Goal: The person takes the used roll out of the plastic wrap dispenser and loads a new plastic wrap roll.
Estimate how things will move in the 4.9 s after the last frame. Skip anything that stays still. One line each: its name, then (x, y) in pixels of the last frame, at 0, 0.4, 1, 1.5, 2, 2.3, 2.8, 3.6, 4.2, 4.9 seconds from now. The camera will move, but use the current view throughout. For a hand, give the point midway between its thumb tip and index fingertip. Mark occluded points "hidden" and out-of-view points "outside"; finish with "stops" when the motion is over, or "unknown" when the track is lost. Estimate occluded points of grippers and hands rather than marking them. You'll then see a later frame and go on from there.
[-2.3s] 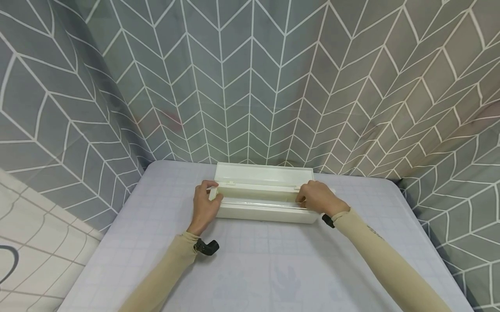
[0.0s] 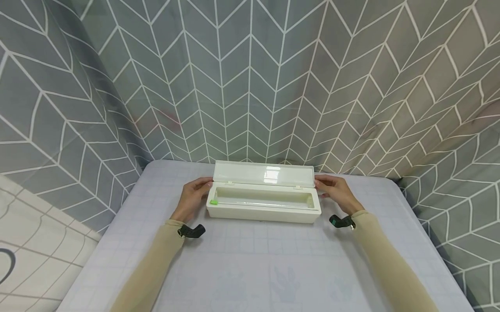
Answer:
left hand: (209, 181) (209, 181) (208, 179) (205, 178) (209, 182) (209, 187) (210, 195) stops
right hand: (313, 181) (315, 179) (320, 181) (322, 185) (321, 188) (321, 194) (319, 204) stops

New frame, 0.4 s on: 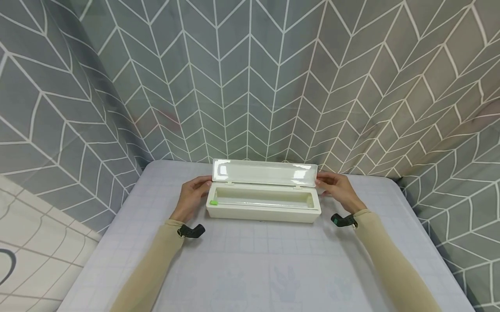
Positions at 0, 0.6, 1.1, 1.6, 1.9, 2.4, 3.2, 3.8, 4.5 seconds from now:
left hand: (209, 181) (208, 179) (205, 178) (209, 182) (209, 187) (210, 195) stops
right hand: (315, 179) (319, 181) (322, 185) (321, 188) (320, 194) (319, 203) stops

